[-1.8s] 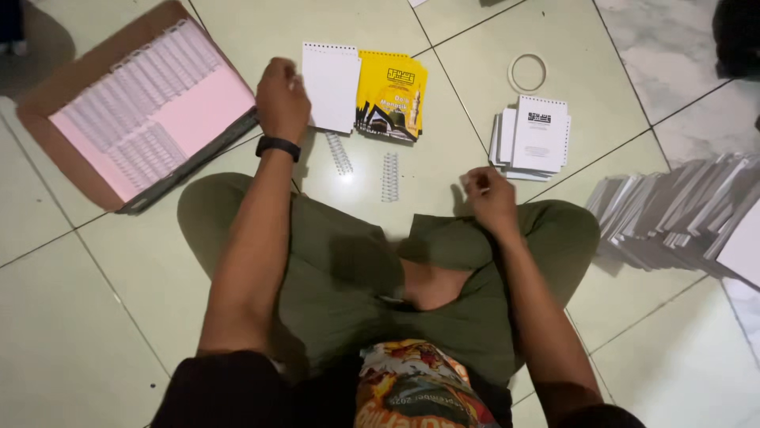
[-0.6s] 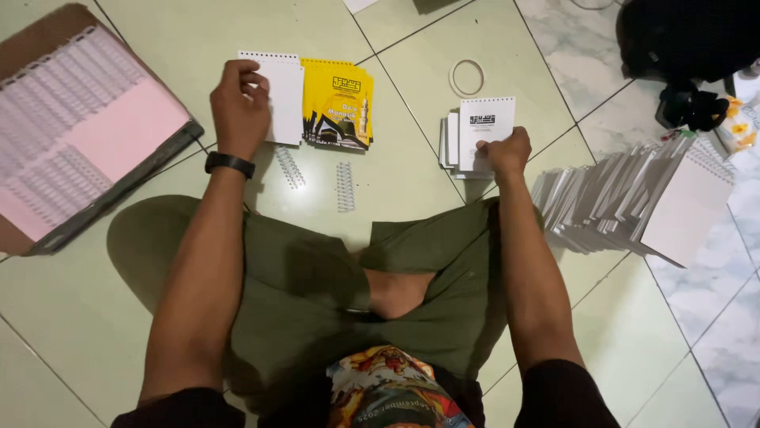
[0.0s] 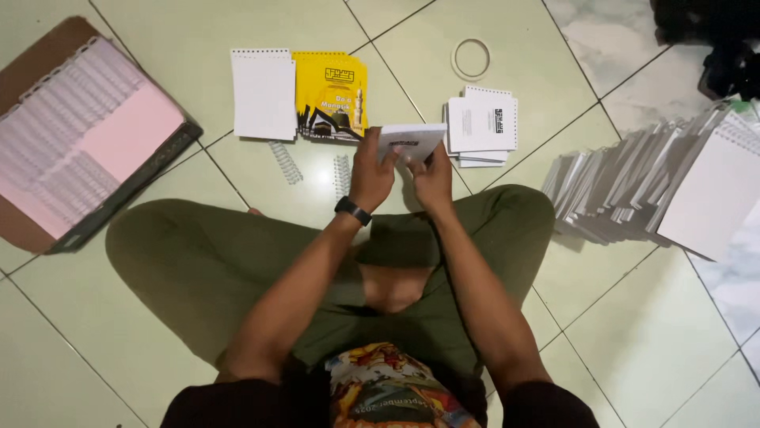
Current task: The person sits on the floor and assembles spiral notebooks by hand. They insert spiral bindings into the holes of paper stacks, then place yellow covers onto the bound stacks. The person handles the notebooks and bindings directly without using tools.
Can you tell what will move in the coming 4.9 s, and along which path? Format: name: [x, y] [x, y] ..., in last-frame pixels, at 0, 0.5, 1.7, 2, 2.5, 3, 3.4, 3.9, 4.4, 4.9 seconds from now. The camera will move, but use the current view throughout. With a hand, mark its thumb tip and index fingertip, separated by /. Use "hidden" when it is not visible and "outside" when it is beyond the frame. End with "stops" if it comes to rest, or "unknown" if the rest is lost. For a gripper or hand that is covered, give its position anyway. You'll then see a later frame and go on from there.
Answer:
white printed page stack: [411, 141] [412, 142] [410, 143] [404, 147] [319, 119] [229, 66] [249, 82] [279, 114] [133, 70] [132, 72]
yellow cover: [328, 94] [328, 94] [328, 94] [328, 94] [326, 92] [325, 91] [357, 82] [285, 93] [150, 57] [151, 63]
left hand: [396, 145]/[392, 129] [394, 146]/[392, 132] [392, 147]/[386, 135] [392, 150]/[385, 136] [312, 130]/[270, 101] [239, 68]/[203, 60] [256, 81]/[222, 69] [268, 110]/[265, 84] [122, 61]/[86, 40] [118, 68]/[86, 53]
right hand: [403, 159]/[415, 138] [420, 156]/[427, 147] [414, 159]/[431, 137] [408, 170]/[424, 145] [374, 181]/[414, 117] [329, 127]/[320, 118] [365, 86]/[356, 92] [289, 146]/[271, 124] [261, 141]/[256, 89] [262, 112]/[256, 112]

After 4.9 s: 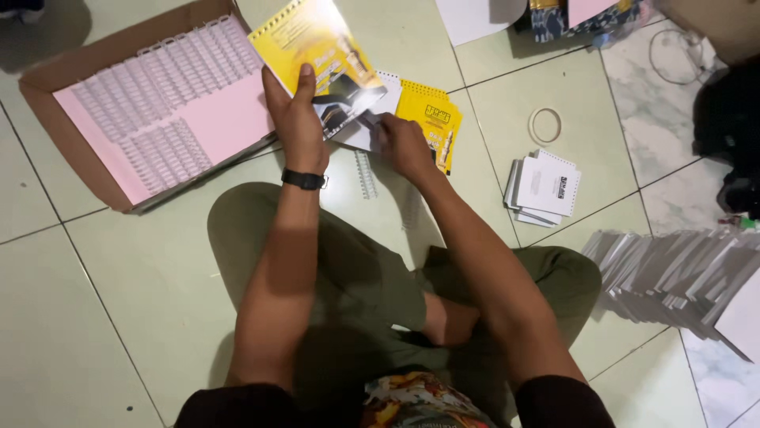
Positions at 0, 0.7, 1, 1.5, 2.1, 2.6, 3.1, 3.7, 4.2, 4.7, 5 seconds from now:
white printed page stack: [321, 74] [461, 164] [511, 174] [507, 188] [501, 189] [514, 202] [436, 154] [389, 132] [361, 123] [381, 137] [393, 144]
yellow cover: [317, 64] [427, 130] [512, 163] hidden hidden hidden hidden hidden hidden hidden hidden
blank white cover sheet: [368, 117] [449, 160] [490, 179] [484, 193] [482, 195] [491, 199] [407, 142] [369, 126] [345, 119] [365, 130] [379, 138]
white wire spiral binding: [410, 208] [410, 208] [410, 208] [410, 208] [410, 208] [410, 208] [410, 208] [511, 213] [442, 202] [442, 186] [440, 186]
white wire spiral binding: hidden hidden hidden hidden hidden hidden hidden [528, 218] [434, 231] stops
white wire spiral binding: hidden hidden hidden hidden hidden hidden hidden [525, 217] [446, 202] [446, 202] [437, 198]
left hand: [306, 66]/[275, 42] [462, 143]/[439, 118] [504, 181]/[495, 156] [483, 191]/[483, 174] [488, 189]/[487, 177] [504, 202]/[498, 180] [436, 151]/[402, 116] [381, 128]/[365, 111] [353, 124]/[307, 112] [373, 132]/[361, 120] [386, 139]/[375, 125]
right hand: [381, 130]/[373, 128] [480, 185]/[537, 149] [499, 194]/[520, 172] [502, 204]/[571, 184] [501, 200]/[504, 199] [516, 217]/[522, 206] [499, 208]/[493, 192] [510, 227]/[526, 208] [444, 228]/[474, 210] [463, 197]/[461, 188] [453, 196]/[453, 187]

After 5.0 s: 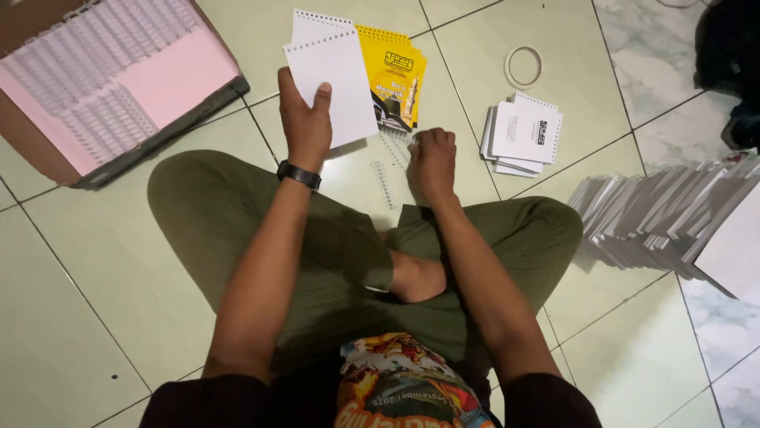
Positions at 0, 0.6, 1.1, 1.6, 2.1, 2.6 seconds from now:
white printed page stack: [331, 90] [331, 90] [334, 92] [335, 94] [372, 127] [436, 242]
blank white cover sheet: [331, 90] [331, 90] [334, 92] [335, 94] [372, 127] [436, 242]
white wire spiral binding: [401, 138] [434, 161] [475, 161] [463, 163] [472, 182] [516, 223]
white wire spiral binding: [394, 150] [412, 166] [460, 164] [433, 165] [420, 172] [420, 172]
left hand: [323, 85]/[308, 70] [323, 85]/[307, 68] [326, 89]/[310, 70] [327, 88]/[311, 68] [374, 120]/[338, 84] [435, 235]/[424, 207]
right hand: [416, 147]/[415, 138] [444, 170]/[448, 160] [492, 165]/[492, 157] [488, 177]/[475, 164] [489, 193]/[491, 190] [515, 237]/[529, 215]

